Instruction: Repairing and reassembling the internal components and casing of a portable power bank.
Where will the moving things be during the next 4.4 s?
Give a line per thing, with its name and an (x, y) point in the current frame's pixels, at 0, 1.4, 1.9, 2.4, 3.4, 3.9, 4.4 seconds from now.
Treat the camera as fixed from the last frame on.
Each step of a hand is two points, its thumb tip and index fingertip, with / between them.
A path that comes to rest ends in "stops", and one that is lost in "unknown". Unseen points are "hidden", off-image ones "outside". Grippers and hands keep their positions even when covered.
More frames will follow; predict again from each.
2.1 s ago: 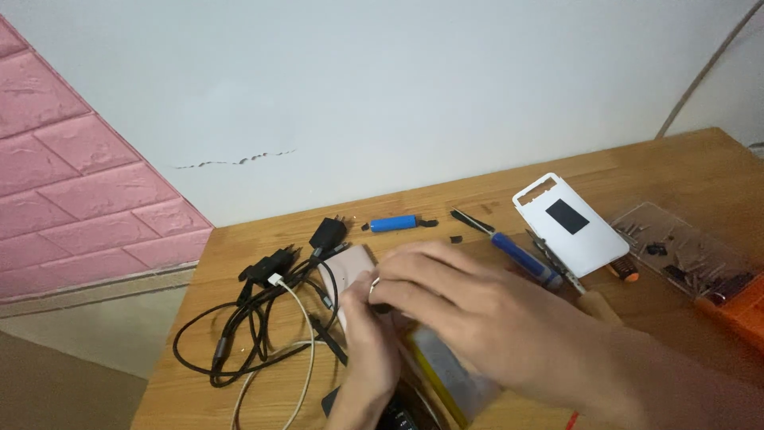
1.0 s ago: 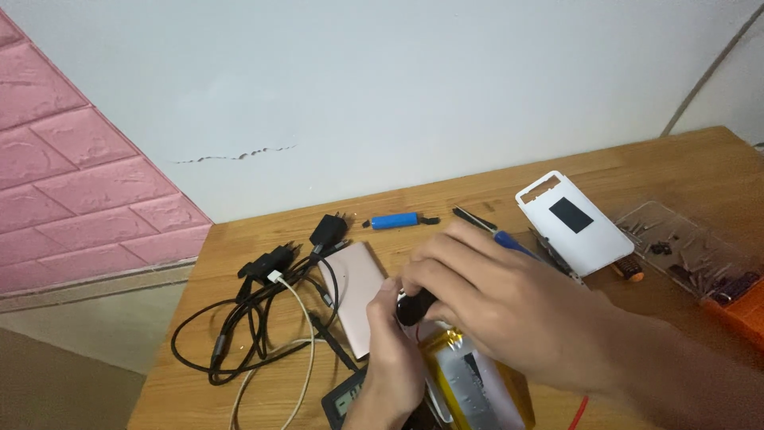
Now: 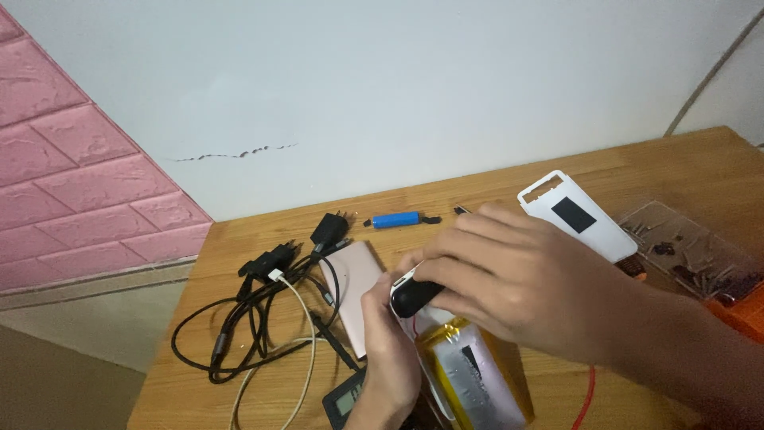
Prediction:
open white power bank with attached battery: (437, 337) (450, 354) (451, 352) (453, 352) (484, 339) (470, 307) (455, 286)
left hand: (379, 280)/(441, 255) (394, 286)/(453, 291) (443, 307)/(441, 281) (435, 298)/(454, 279) (480, 301)/(472, 251) (499, 332)/(440, 231) (517, 334)/(442, 235)
right hand: (439, 294)/(417, 273) (441, 308)/(408, 293) (443, 309)/(409, 306) (443, 310)/(421, 312) (486, 296)/(465, 271) (514, 271)/(539, 297) (494, 308)/(468, 325)

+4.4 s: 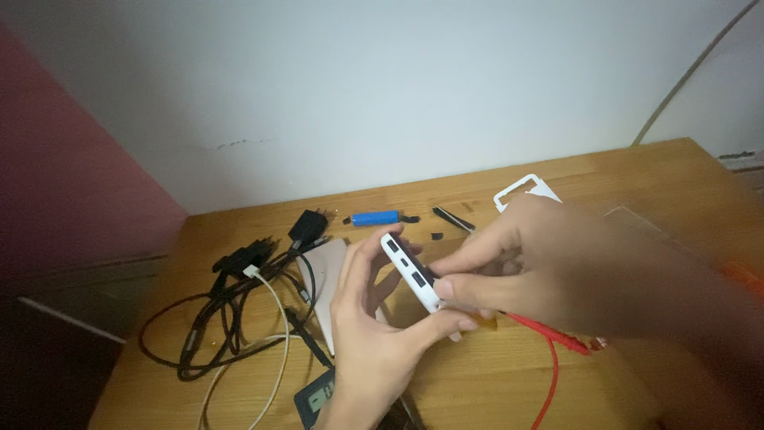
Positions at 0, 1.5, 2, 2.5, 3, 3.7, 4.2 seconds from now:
open white power bank with attached battery: (418, 277) (419, 285) (415, 283) (394, 254) stops
left hand: (475, 322)/(407, 227) (426, 294)/(391, 220) (434, 299)/(391, 220) (422, 291)/(382, 216) (425, 294)/(387, 214) (434, 299)/(384, 213) (434, 297)/(387, 211)
right hand: (453, 297)/(429, 314) (433, 291)/(401, 263) (438, 300)/(392, 256) (429, 289)/(405, 251) (420, 291)/(402, 250) (418, 298)/(405, 254) (434, 299)/(405, 253)

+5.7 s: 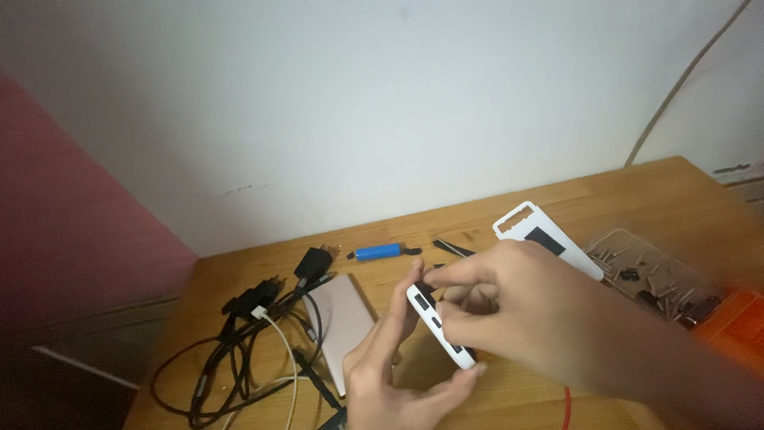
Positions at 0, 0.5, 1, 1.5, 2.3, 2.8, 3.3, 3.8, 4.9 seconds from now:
open white power bank with attached battery: (442, 326) (444, 328) (429, 317) (407, 319) (406, 333) (394, 335) (394, 328) (397, 332) (435, 352)
left hand: (481, 366)/(414, 265) (478, 370)/(426, 259) (436, 335)/(406, 251) (365, 319)/(401, 260) (356, 319)/(412, 281) (340, 328)/(393, 282) (355, 328)/(398, 273) (362, 334)/(408, 279) (415, 356)/(446, 289)
right hand: (448, 330)/(418, 292) (457, 306)/(433, 297) (442, 320)/(419, 264) (422, 300)/(420, 264) (421, 307)/(423, 283) (416, 314)/(409, 268) (421, 304)/(423, 340) (422, 294)/(418, 349) (443, 281)/(450, 360)

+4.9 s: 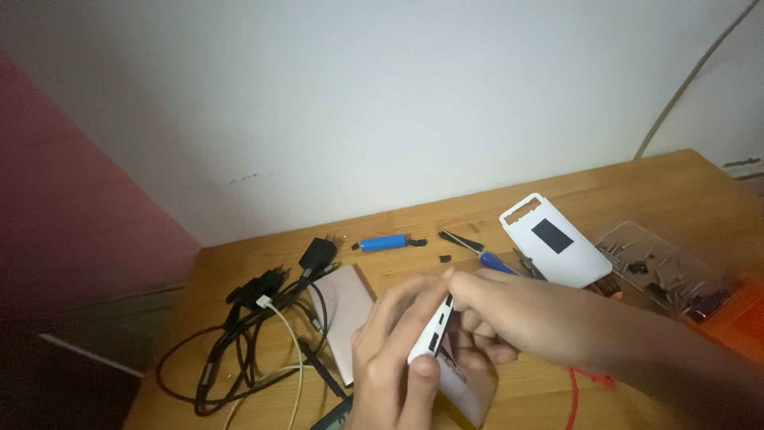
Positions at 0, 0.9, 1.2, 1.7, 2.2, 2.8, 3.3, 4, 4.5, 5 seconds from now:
open white power bank with attached battery: (444, 344) (451, 332) (443, 327) (415, 318) (430, 312) (415, 319) (418, 304) (416, 305) (417, 310) (401, 299)
small black and orange screwdriver: (609, 287) hidden hidden (538, 283) (552, 270) (549, 272) (555, 270) (557, 266) (557, 267) (552, 259)
left hand: (426, 349)/(456, 281) (411, 314)/(459, 259) (403, 302)/(451, 253) (428, 320)/(431, 291) (425, 332)/(432, 289) (409, 326)/(426, 296) (422, 308)/(429, 276) (419, 309)/(426, 278) (419, 311)/(428, 280) (356, 295)/(412, 263)
right hand: (452, 273)/(457, 352) (498, 258)/(521, 299) (562, 229)/(550, 248) (519, 282)/(520, 295) (522, 271)/(520, 293) (516, 273)/(517, 294) (525, 267)/(530, 285) (529, 264)/(537, 285) (526, 264)/(536, 286) (526, 254)/(532, 273)

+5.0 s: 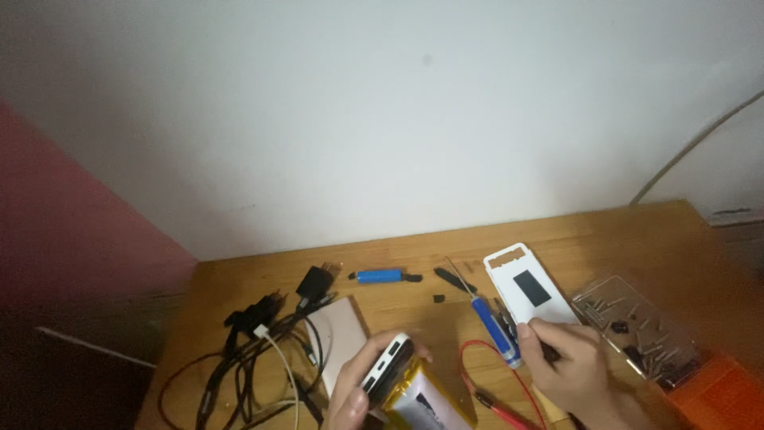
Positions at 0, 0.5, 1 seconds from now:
open white power bank with attached battery: (403, 385) (412, 401) (405, 375)
left hand: (363, 388)/(414, 337) (371, 413)/(421, 344) (420, 365)/(415, 336)

